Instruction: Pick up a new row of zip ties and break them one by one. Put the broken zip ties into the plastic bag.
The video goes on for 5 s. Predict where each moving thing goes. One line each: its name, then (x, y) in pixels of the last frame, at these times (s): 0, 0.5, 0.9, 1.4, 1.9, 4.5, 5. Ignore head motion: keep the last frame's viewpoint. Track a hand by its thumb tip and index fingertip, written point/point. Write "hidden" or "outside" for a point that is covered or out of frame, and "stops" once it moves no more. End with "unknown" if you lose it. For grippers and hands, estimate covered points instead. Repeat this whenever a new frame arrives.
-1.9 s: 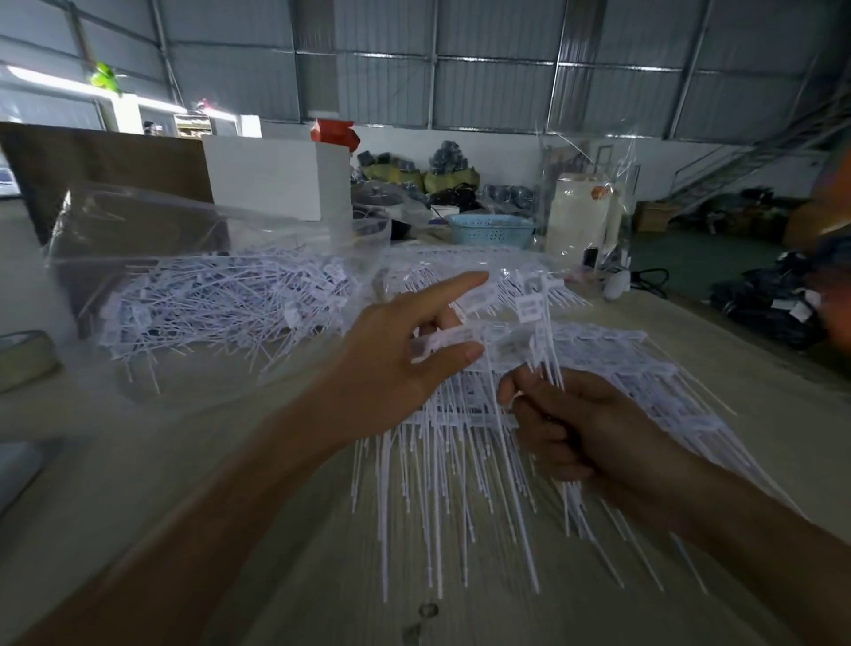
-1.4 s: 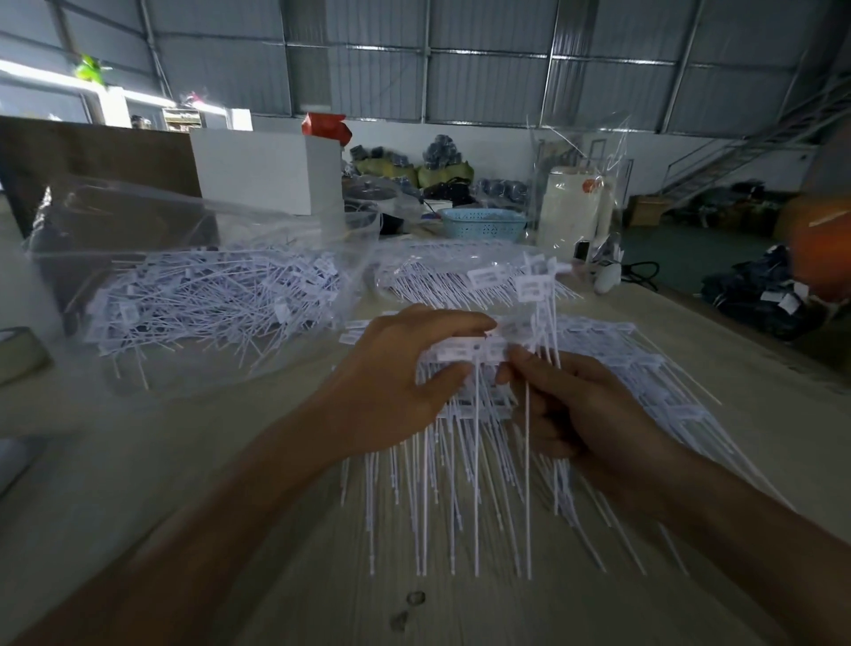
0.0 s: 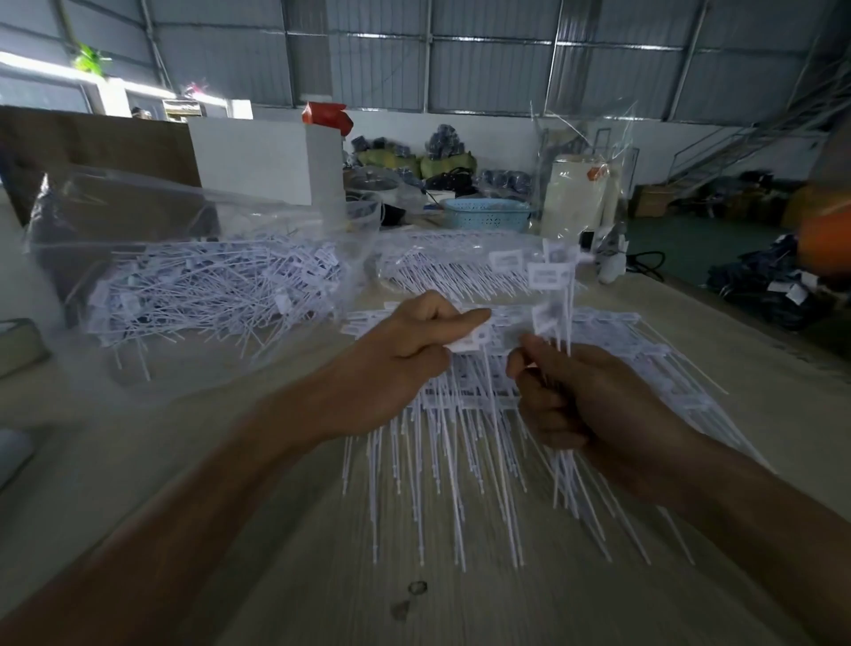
short strip of white zip ties: (465, 340) (478, 347) (481, 351) (407, 310) (494, 330) hidden hidden
row of white zip ties: hidden hidden hidden hidden hidden (414, 349) (481, 349)
left hand: (442, 340)/(482, 300) (477, 359)/(487, 327) (460, 339)/(471, 364) (419, 313)/(439, 292) (511, 349)/(512, 296) unknown
right hand: (526, 335)/(513, 382) (518, 342)/(518, 379) (524, 348)/(528, 386) (537, 327)/(552, 378) (540, 322)/(503, 368) (344, 322)/(331, 296) (543, 391)/(531, 381)

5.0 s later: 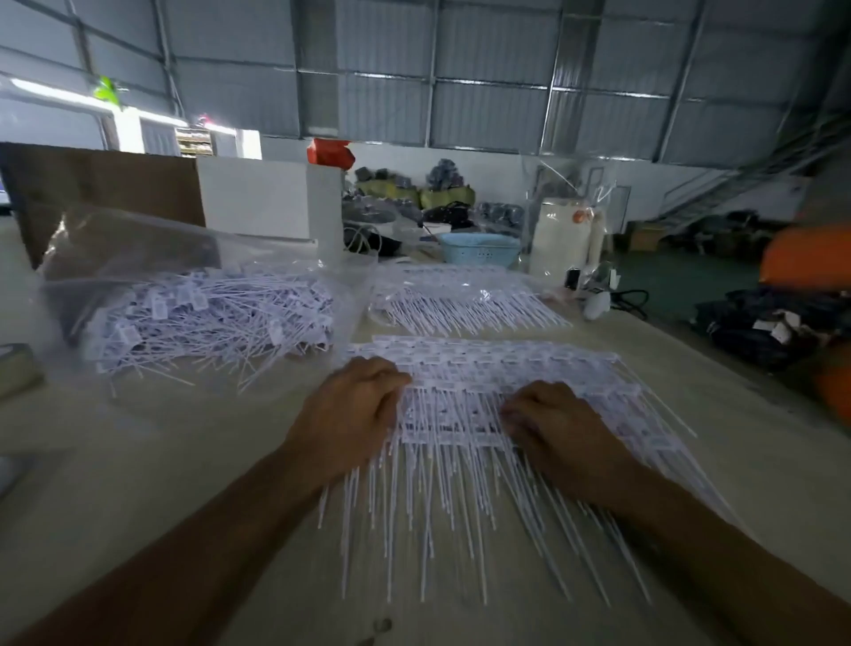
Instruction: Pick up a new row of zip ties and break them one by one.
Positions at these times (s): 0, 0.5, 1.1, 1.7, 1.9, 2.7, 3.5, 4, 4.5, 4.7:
row of white zip ties: (459, 386) (462, 357) (468, 334) (454, 353) (399, 460) (355, 432) (373, 416) (362, 412) (380, 370) (373, 373)
bunch of loose white zip ties: hidden hidden hidden hidden hidden hidden hidden (541, 331) (519, 355) (521, 343)
left hand: (389, 393)/(406, 378) (383, 348)/(397, 329) (340, 314)/(353, 299) (312, 337)/(336, 322) (328, 363)/(346, 373) (483, 410)/(492, 397) (485, 390)/(487, 386) (489, 382)/(476, 360) (466, 366)/(471, 334) (456, 363)/(470, 347)
right hand: (517, 429)/(506, 418) (538, 379)/(531, 361) (599, 337)/(597, 366) (593, 371)/(588, 399) (563, 398)/(555, 421) (516, 406)/(513, 431) (525, 375)/(521, 381) (531, 330)/(512, 332) (507, 344)/(494, 381) (502, 350)/(504, 385)

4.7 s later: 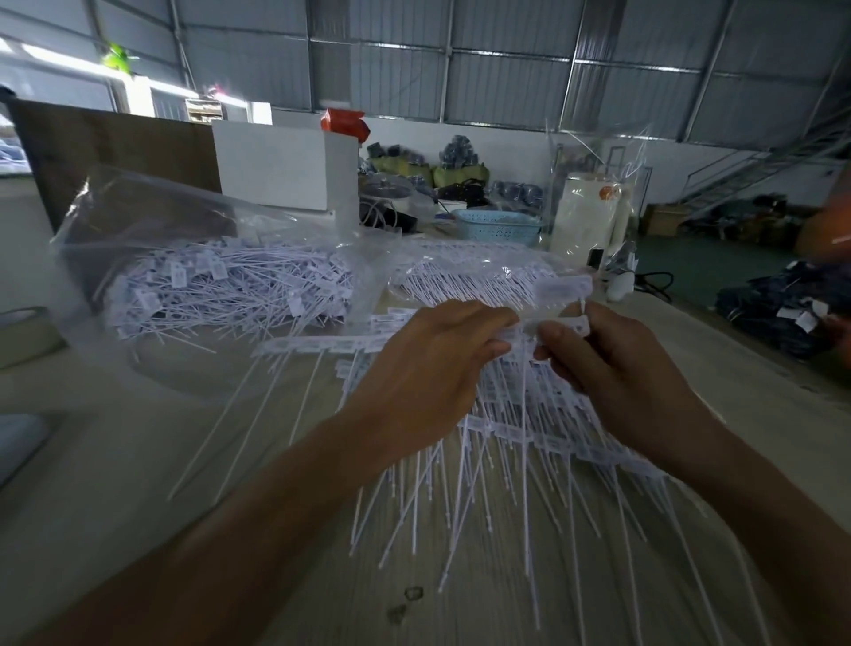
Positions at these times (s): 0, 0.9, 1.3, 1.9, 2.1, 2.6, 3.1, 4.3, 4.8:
row of white zip ties: (406, 341) (410, 318) (429, 322) (411, 316) (407, 297) (419, 302) (408, 309) (427, 308) (437, 309)
bunch of loose white zip ties: (565, 313) (554, 315) (575, 311) (552, 322) (561, 328) (610, 284) (577, 308) (571, 308) (582, 313)
left hand: (491, 334)/(505, 318) (487, 337)/(491, 300) (493, 323)/(504, 324) (529, 345)/(518, 301) (482, 326)/(498, 280) (477, 319)/(489, 325) (515, 340)/(496, 300) (513, 332)/(506, 295) (476, 311)/(499, 310)
right hand: (545, 320)/(544, 357) (536, 321)/(530, 367) (547, 322)/(553, 348) (522, 322)/(552, 369) (540, 317)/(551, 373) (591, 286)/(580, 318) (536, 297)/(539, 361) (543, 292)/(534, 369) (543, 316)/(543, 337)

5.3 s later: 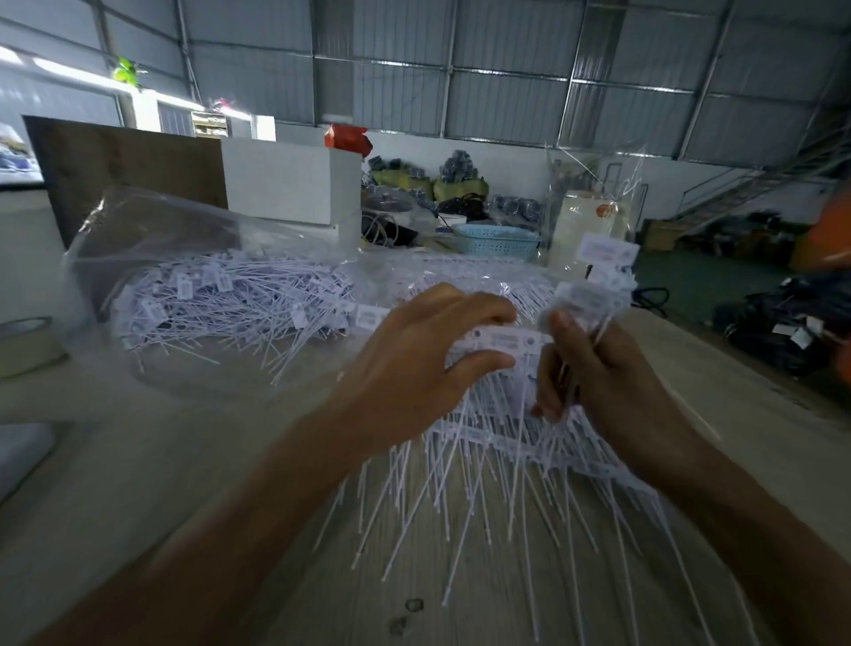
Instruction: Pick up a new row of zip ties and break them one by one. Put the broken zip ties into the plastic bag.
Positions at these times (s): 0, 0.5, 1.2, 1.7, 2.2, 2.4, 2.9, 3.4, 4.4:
row of white zip ties: (452, 333) (472, 342) (489, 339) (487, 325) (470, 329) (491, 348) (462, 338) (488, 314) hidden
bunch of loose white zip ties: (594, 317) (585, 328) (584, 328) (582, 335) (648, 303) (563, 342) (625, 310) (552, 329) (220, 242)
left hand: (507, 350)/(508, 313) (509, 353)/(519, 309) (517, 345)/(519, 314) (488, 341)/(499, 292) (482, 330)/(484, 308) (522, 361)/(524, 323) (460, 322)/(479, 326) (475, 324)/(495, 310) (288, 361)/(266, 340)
right hand: (553, 314)/(538, 390) (541, 324)/(533, 369) (551, 322)/(517, 369) (542, 322)/(552, 373) (620, 283)/(598, 325) (517, 335)/(527, 399) (565, 309)/(570, 358) (503, 326)/(510, 384) (248, 254)/(246, 225)

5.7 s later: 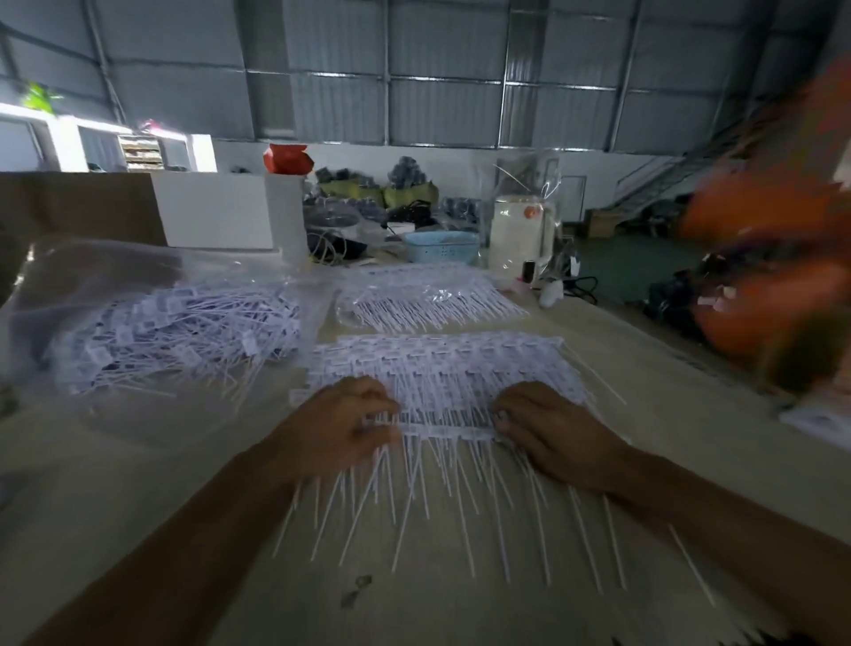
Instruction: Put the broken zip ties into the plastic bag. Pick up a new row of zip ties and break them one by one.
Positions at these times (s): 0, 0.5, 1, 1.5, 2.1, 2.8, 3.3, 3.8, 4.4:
row of white zip ties: (452, 432) (465, 430) (486, 449) (495, 436) (399, 370) (345, 379) (339, 374) (313, 372) (335, 380)
bunch of loose white zip ties: hidden hidden hidden hidden hidden hidden hidden (532, 290) (475, 347)
left hand: (399, 433)/(400, 411) (406, 440)/(408, 405) (401, 402)/(414, 411) (391, 387)/(414, 401) (353, 348)/(336, 361) (413, 368)/(405, 320) (425, 352)/(430, 338) (443, 364)/(442, 341) (442, 375)/(443, 342)
right hand: (501, 421)/(493, 416) (535, 434)/(531, 434) (549, 461)/(541, 447) (570, 436)/(550, 431) (523, 374)/(496, 364) (469, 352)/(456, 349) (464, 339)/(461, 340) (525, 289)/(523, 285) (452, 344)/(450, 349)

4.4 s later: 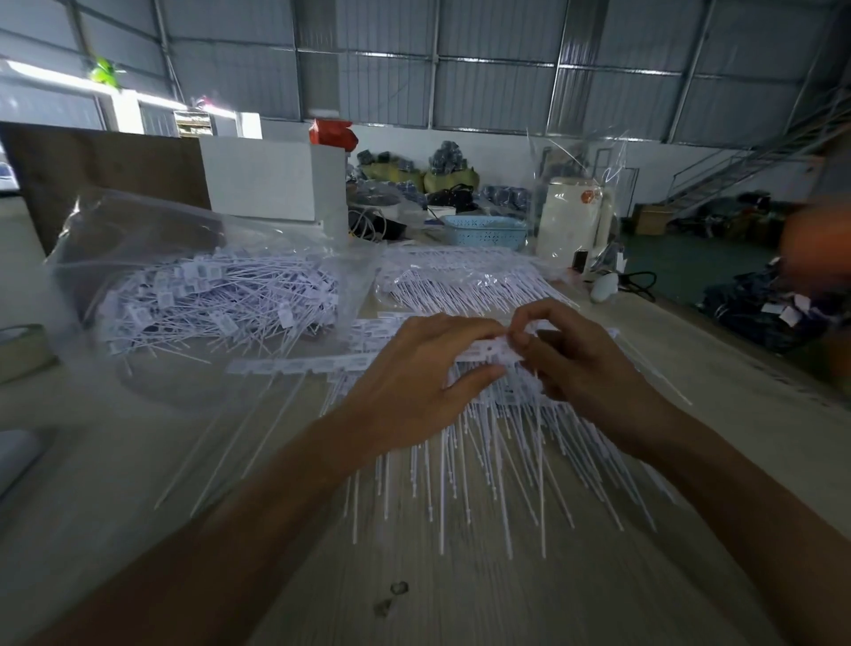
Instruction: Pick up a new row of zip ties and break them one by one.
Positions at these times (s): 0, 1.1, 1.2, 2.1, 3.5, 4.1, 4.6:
row of white zip ties: (379, 360) (377, 388) (369, 377) (344, 357) (388, 387) (388, 380) (354, 382)
bunch of loose white zip ties: (543, 336) (533, 334) (534, 329) (513, 349) (536, 335) (608, 296) (524, 338)
left hand: (501, 365)/(502, 328) (480, 345)/(491, 346) (490, 350)/(492, 338) (492, 353)/(493, 321) (471, 353)/(491, 369) (489, 366)/(485, 343) (495, 365)/(489, 341)
right hand: (515, 330)/(511, 335) (511, 336)/(534, 362) (517, 327)/(531, 352) (504, 312)/(507, 376) (511, 345)/(518, 346) (592, 301)/(588, 342) (498, 324)/(504, 377)

